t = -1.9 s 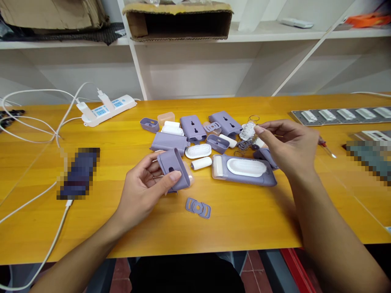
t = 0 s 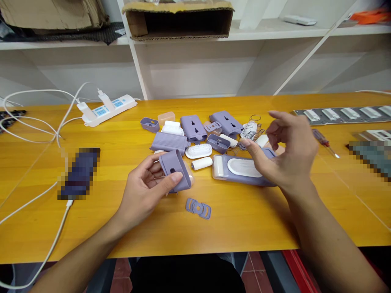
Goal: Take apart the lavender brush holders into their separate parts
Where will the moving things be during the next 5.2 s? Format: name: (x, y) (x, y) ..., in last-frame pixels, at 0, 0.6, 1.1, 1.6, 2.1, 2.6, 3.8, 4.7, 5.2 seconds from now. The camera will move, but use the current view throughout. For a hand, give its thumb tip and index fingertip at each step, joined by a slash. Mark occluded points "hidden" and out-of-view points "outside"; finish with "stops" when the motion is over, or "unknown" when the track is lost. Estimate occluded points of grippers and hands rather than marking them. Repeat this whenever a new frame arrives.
lavender oval end cap: (175, 170) (189, 181) (200, 182) (221, 160) (212, 156) (208, 169) (204, 183) stops
flat lavender slotted insert: (199, 208) (199, 208) (199, 208) (209, 215) (209, 219) (196, 197) (195, 188) (202, 179) (228, 152)
left hand: (183, 172)/(174, 158) (196, 194)/(185, 166) (199, 201)/(192, 170) (205, 213)/(206, 212) (211, 220)/(203, 216) (197, 199)/(195, 200) (185, 185)/(193, 187) (182, 183)/(191, 178) (176, 178)/(184, 172)
right hand: (243, 142)/(262, 114) (197, 204)/(196, 184) (205, 194)/(204, 173) (218, 175)/(228, 155) (213, 168)/(215, 151) (207, 175)/(213, 174) (205, 191)/(197, 189) (211, 181)/(209, 179) (233, 157)/(234, 150)

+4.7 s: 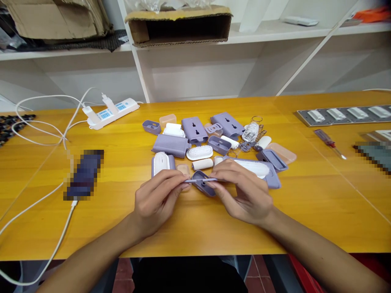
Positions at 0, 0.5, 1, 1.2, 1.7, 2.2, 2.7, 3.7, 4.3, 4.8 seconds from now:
flat lavender slotted insert: (201, 180) (227, 153) (211, 180) (209, 181) (207, 182) (207, 182) (207, 182) (205, 182) hidden hidden
hollow lavender holder shell: (163, 166) (163, 166) (163, 166) (163, 166) (166, 178) (165, 179) (161, 161) (166, 169) (186, 188) (192, 200)
white oval brush head: (161, 164) (161, 164) (161, 164) (161, 164) (162, 169) (160, 169) (146, 155) (153, 156) (174, 172) (183, 176)
left hand: (182, 184)/(190, 180) (177, 179)/(184, 174) (159, 160)/(162, 152) (157, 158)/(159, 150) (174, 198)/(168, 151) (171, 199)/(163, 145) (159, 158)/(167, 149) (151, 165)/(173, 149) (153, 193)/(188, 157) (183, 176)/(199, 169)
right hand: (211, 182)/(208, 180) (233, 159)/(233, 151) (214, 175)/(207, 173) (212, 175)/(206, 172) (212, 176)/(206, 175) (214, 176)/(208, 175) (215, 176)/(207, 175) (213, 177)/(205, 178) (193, 200)/(202, 159) (197, 202)/(200, 166)

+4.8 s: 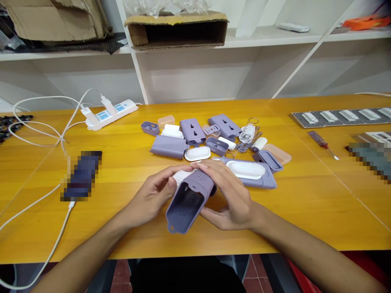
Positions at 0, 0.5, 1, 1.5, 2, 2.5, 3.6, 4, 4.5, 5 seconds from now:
hollow lavender holder shell: (190, 199) (188, 201) (189, 199) (189, 198) (187, 199) (186, 201) (239, 151) (225, 159) (203, 200) (149, 155)
white oval brush head: (181, 177) (181, 175) (181, 175) (179, 176) (181, 176) (180, 178) (163, 163) (169, 174) (167, 175) (164, 177)
left hand: (181, 177)/(197, 170) (180, 175)/(195, 170) (178, 174)/(193, 171) (177, 174)/(191, 170) (181, 172)/(193, 170) (180, 170)/(193, 170) (169, 172)/(166, 155) (175, 184)/(171, 167) (186, 192)/(200, 181) (154, 170)/(143, 143)
right hand: (195, 202)/(198, 167) (194, 204)/(197, 170) (194, 203)/(198, 167) (195, 201)/(197, 167) (194, 203)/(197, 169) (193, 203)/(197, 171) (217, 179)/(228, 151) (227, 182)/(216, 155) (208, 177)/(194, 204) (270, 156)/(214, 165)

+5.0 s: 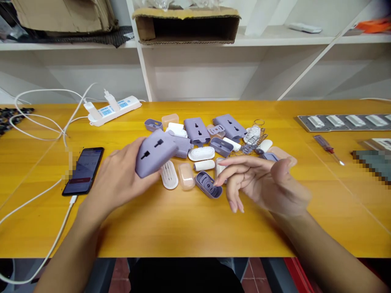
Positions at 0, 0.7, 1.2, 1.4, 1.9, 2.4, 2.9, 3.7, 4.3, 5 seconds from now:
hollow lavender holder shell: (156, 153) (147, 158) (151, 168) stops
lavender holder with white brush: (253, 175) (253, 175) (253, 175) (253, 175) (253, 175) (253, 175) (248, 174) (217, 178) (162, 159) (183, 201)
clear plastic cap: (221, 167) (221, 167) (221, 167) (221, 167) (221, 167) (221, 167) (221, 167) (213, 134) (178, 126) (218, 167)
small white roller: (221, 169) (221, 169) (221, 169) (221, 169) (221, 169) (221, 169) (221, 169) (214, 137) (178, 126) (218, 169)
left hand: (158, 169)/(147, 140) (157, 170)/(136, 153) (160, 166)/(143, 147) (165, 176)/(150, 148) (168, 183)/(155, 149) (170, 185)/(163, 152) (183, 189)/(179, 156) (221, 206)/(199, 137) (179, 165)/(182, 152) (187, 199)/(210, 189)
right hand: (284, 159)/(221, 166) (242, 168)/(233, 156) (315, 130)/(305, 139) (263, 155)/(266, 155) (241, 144)/(242, 143) (263, 134)/(266, 136) (239, 190)/(231, 163) (207, 170)/(210, 147) (198, 182)/(194, 172) (227, 157)/(210, 149)

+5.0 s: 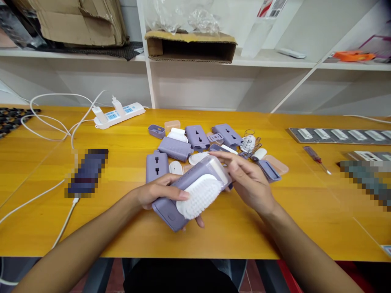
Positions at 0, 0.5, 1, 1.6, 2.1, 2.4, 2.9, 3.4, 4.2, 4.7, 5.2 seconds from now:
lavender holder with white brush: (191, 194) (192, 165) (187, 171) (185, 170) (185, 170) (186, 169) (185, 169) (166, 152) (166, 152) (176, 163) (179, 165)
clear plastic cap: (218, 170) (221, 167) (217, 176) (215, 176) (216, 175) (216, 174) (216, 175) (232, 165) (193, 200) (197, 201) (197, 201)
small white roller: (218, 172) (222, 167) (216, 176) (214, 175) (215, 174) (215, 174) (215, 174) (194, 153) (194, 151) (206, 169) (208, 170)
left hand: (191, 197)/(211, 191) (176, 151)/(176, 150) (174, 151)/(170, 155) (173, 150)/(169, 154) (173, 149)/(169, 154) (173, 148)/(168, 153) (172, 147)/(167, 152) (158, 132)/(151, 143) (155, 132)/(150, 144) (166, 141)/(161, 148) (166, 143)/(163, 149)
right hand: (226, 161)/(211, 154) (220, 161)/(215, 152) (213, 170)/(209, 159) (213, 170)/(207, 160) (212, 169)/(207, 160) (213, 169)/(207, 159) (212, 168)/(208, 158) (232, 156)/(226, 147) (186, 212)/(188, 200) (201, 186)/(208, 156) (200, 187)/(207, 155)

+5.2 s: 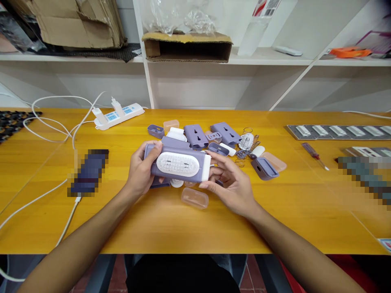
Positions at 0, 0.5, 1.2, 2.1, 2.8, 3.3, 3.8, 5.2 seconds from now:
lavender holder with white brush: (177, 164) (179, 165) (190, 177) (179, 206) (189, 196) (191, 194) (192, 195) (180, 184)
small white roller: (206, 168) (208, 165) (223, 165) (203, 196) (205, 190) (206, 190) (204, 188) (204, 178)
left hand: (164, 142)/(162, 148) (154, 139)/(161, 156) (184, 178)/(187, 171) (210, 227)/(202, 197) (207, 210)/(203, 191) (201, 203)/(203, 192) (199, 201)/(203, 190) (186, 184)/(190, 173)
right hand: (198, 184)/(205, 153) (206, 175)/(207, 149) (221, 168)/(210, 169) (200, 208)/(188, 189) (205, 199)/(192, 184) (203, 197)/(192, 185) (205, 193)/(191, 184) (199, 178)/(199, 171)

